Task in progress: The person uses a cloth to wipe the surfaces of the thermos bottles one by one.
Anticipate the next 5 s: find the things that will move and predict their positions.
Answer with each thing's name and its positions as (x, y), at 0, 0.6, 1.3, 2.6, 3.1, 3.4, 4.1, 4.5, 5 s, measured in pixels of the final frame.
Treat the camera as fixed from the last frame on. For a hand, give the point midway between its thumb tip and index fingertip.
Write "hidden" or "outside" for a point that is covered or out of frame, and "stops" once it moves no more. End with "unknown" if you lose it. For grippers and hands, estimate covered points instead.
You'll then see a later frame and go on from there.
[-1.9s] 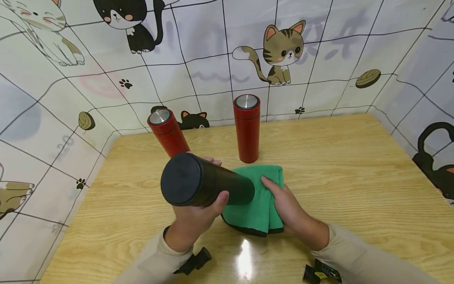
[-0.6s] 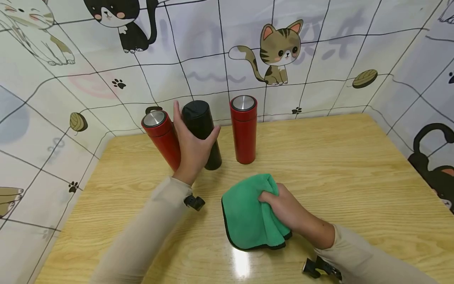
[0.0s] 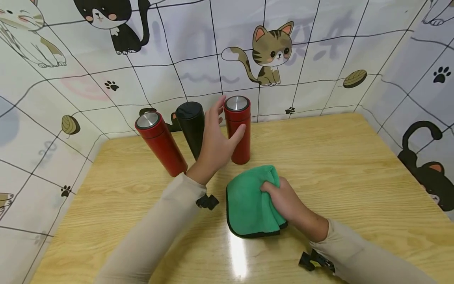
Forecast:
red thermos bottle with steel top: (239, 132) (238, 137) (228, 172) (231, 187) stops
green cloth with black trim: (254, 201) (260, 188) (268, 175) (260, 196) (260, 188) (261, 194) (261, 195) (262, 191) (260, 197)
left hand: (238, 111) (243, 116) (232, 152) (235, 171) stops
right hand: (261, 189) (273, 179) (279, 168) (253, 182) (258, 179) (255, 178) (257, 179) (257, 179) (251, 182)

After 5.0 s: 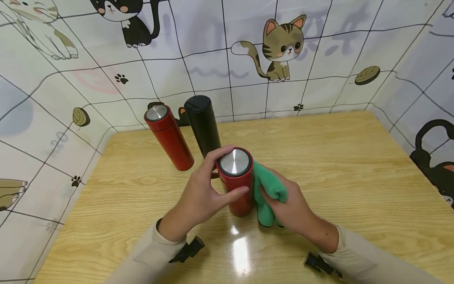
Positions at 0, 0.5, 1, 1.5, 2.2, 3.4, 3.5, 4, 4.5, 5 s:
green cloth with black trim: (268, 192) (268, 186) (268, 184) (268, 188) (271, 186) (273, 187) (274, 183) (271, 189) (274, 182) (270, 190)
left hand: (242, 169) (242, 167) (244, 163) (248, 162) (253, 162) (252, 170) (253, 170) (248, 168) (252, 171) (249, 167)
right hand: (259, 177) (263, 174) (264, 173) (262, 172) (266, 171) (268, 169) (271, 168) (264, 171) (270, 169) (263, 172)

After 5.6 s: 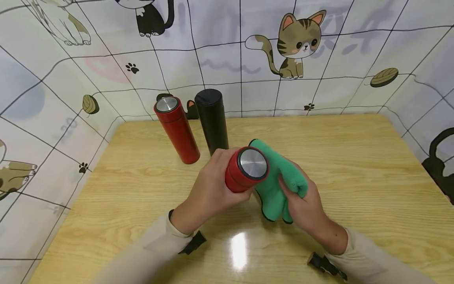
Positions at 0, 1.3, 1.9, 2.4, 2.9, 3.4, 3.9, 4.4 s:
red thermos bottle with steel top: (240, 175) (213, 182) (234, 169) (234, 176) (234, 177) (239, 136) (258, 125) (257, 128)
green cloth with black trim: (277, 180) (271, 187) (269, 192) (274, 194) (273, 194) (266, 196) (258, 214) (255, 211)
left hand: (251, 169) (240, 176) (244, 157) (246, 165) (243, 165) (250, 124) (267, 107) (267, 111)
right hand: (281, 166) (274, 182) (272, 175) (276, 173) (275, 174) (274, 180) (258, 196) (258, 192)

